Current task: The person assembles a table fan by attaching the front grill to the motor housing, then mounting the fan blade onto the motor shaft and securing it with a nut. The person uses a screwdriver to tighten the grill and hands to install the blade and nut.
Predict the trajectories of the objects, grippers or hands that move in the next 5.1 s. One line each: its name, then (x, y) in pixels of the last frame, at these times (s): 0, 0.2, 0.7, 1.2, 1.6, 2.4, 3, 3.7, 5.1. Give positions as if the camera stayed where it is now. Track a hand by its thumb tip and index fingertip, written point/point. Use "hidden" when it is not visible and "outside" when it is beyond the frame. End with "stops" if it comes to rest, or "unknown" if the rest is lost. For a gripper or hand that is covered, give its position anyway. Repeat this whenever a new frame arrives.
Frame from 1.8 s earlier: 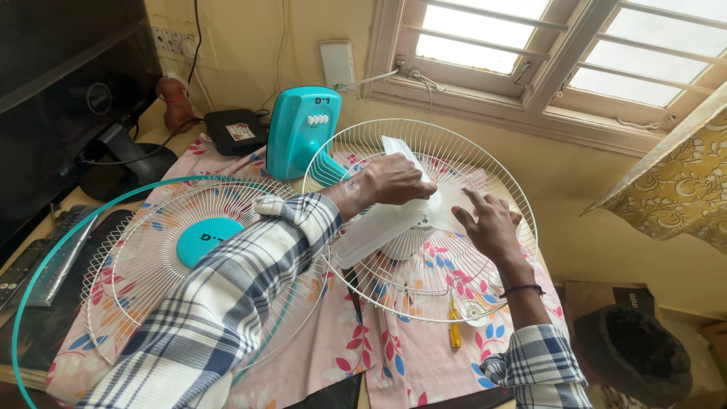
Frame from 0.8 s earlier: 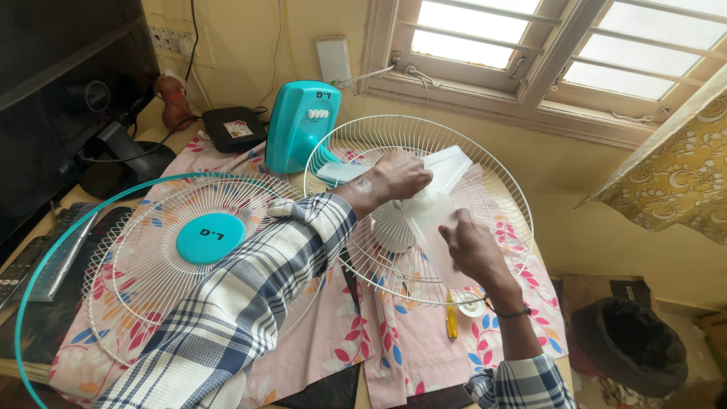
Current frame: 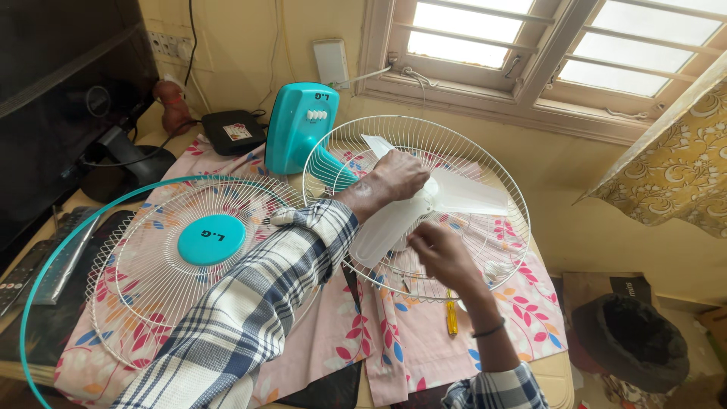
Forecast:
white three-blade fan propeller: (421, 194) (424, 196) (424, 188) (422, 187) (424, 187) (416, 185) stops
round white blade nut: (473, 300) (473, 300) (473, 300) (486, 298) (536, 282) (434, 150) (418, 172) stops
left hand: (417, 177)/(408, 182) (422, 177)/(411, 183) (432, 178)/(425, 166) (427, 189)/(411, 172) (426, 195)/(413, 171) (419, 196)/(408, 174) (417, 199)/(406, 169) (418, 189)/(414, 160) (418, 196)/(409, 167)
right hand: (409, 236)/(409, 244) (473, 224)/(471, 228) (498, 289)/(501, 290) (474, 295)/(487, 291) (533, 278)/(547, 277) (440, 153)/(450, 152) (427, 175)/(429, 173) (427, 174)/(417, 158) (432, 173)/(424, 159)

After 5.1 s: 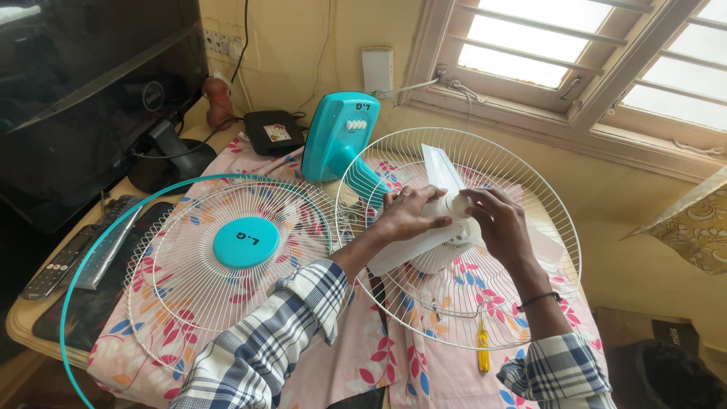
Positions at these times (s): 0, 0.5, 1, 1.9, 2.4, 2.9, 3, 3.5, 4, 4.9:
round white blade nut: (458, 203) (458, 205) (457, 203) (459, 209) (482, 190) (475, 191) (476, 191) (457, 201) stops
right hand: (470, 207)/(463, 191) (462, 208)/(461, 191) (450, 205)/(470, 198) (466, 201)/(460, 193) (486, 191)/(487, 177) (484, 191)/(483, 179) (478, 194)/(482, 180) (460, 203)/(473, 180) (461, 208)/(471, 184) (452, 211)/(466, 194)

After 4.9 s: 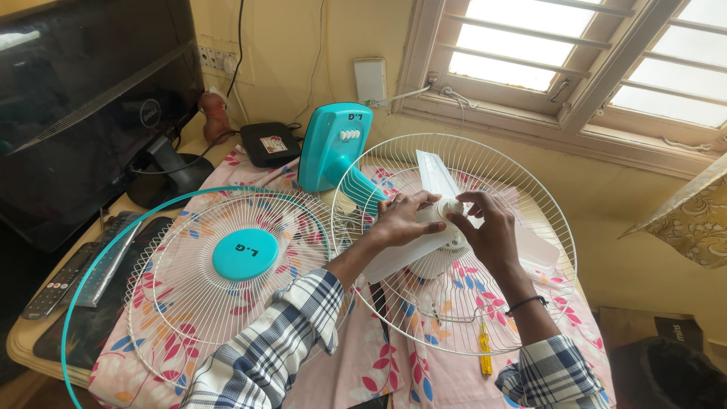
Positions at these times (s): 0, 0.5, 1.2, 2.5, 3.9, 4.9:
right hand: (449, 216)/(461, 198) (456, 215)/(456, 199) (457, 214)/(452, 203) (449, 212)/(460, 199) (459, 214)/(456, 196) (463, 214)/(460, 193)

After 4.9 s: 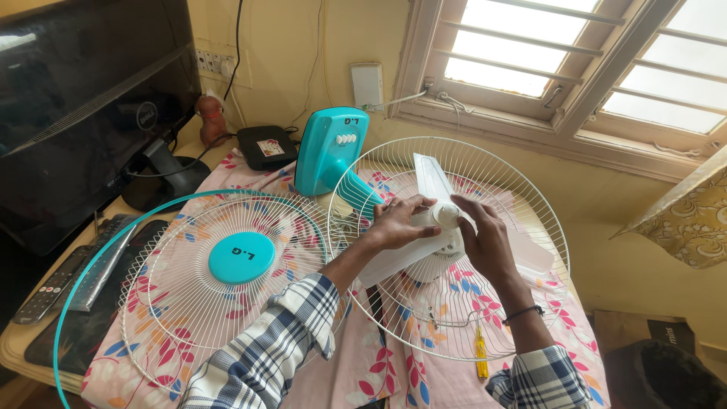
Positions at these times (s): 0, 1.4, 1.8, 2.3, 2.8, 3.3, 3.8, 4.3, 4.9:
left hand: (442, 235)/(433, 203) (440, 236)/(430, 204) (438, 238)/(430, 203) (437, 240)/(408, 185) stops
right hand: (460, 218)/(456, 197) (446, 212)/(457, 201) (446, 218)/(464, 190) (454, 208)/(465, 196) (444, 222)/(444, 202) (464, 208)/(466, 192) (439, 221)/(446, 206) (461, 212)/(463, 194) (443, 223)/(444, 204)

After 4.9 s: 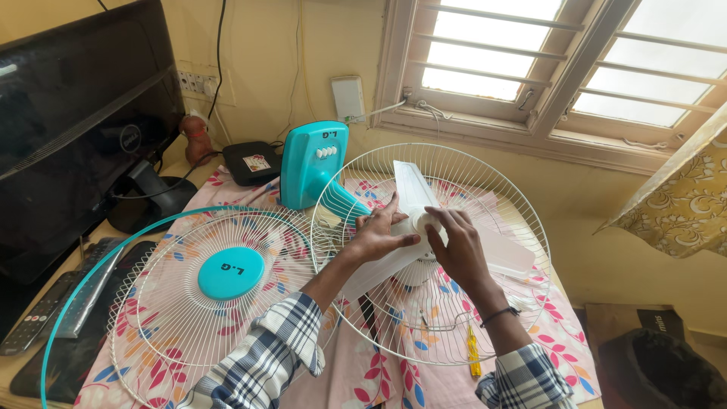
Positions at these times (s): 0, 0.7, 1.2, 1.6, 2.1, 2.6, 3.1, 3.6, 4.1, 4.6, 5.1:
right hand: (427, 226)/(427, 207) (421, 224)/(433, 214) (438, 223)/(427, 210) (422, 219)/(439, 209) (427, 228)/(426, 208) (433, 214)/(442, 201) (426, 229)/(430, 205) (439, 215)/(444, 199) (420, 225)/(425, 209) (429, 223)/(424, 203) (410, 224)/(434, 218)

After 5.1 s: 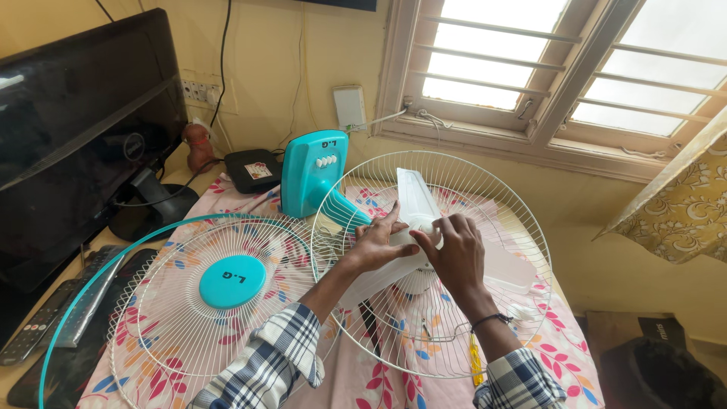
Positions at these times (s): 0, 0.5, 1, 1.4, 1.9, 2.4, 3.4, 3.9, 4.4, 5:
right hand: (414, 234)/(437, 228) (428, 241)/(418, 223) (429, 231)/(434, 202) (414, 233)/(433, 228) (431, 243)/(416, 228) (431, 228)/(436, 208) (429, 243)/(413, 230) (445, 224)/(441, 211) (411, 233)/(438, 233) (423, 241)/(420, 231)

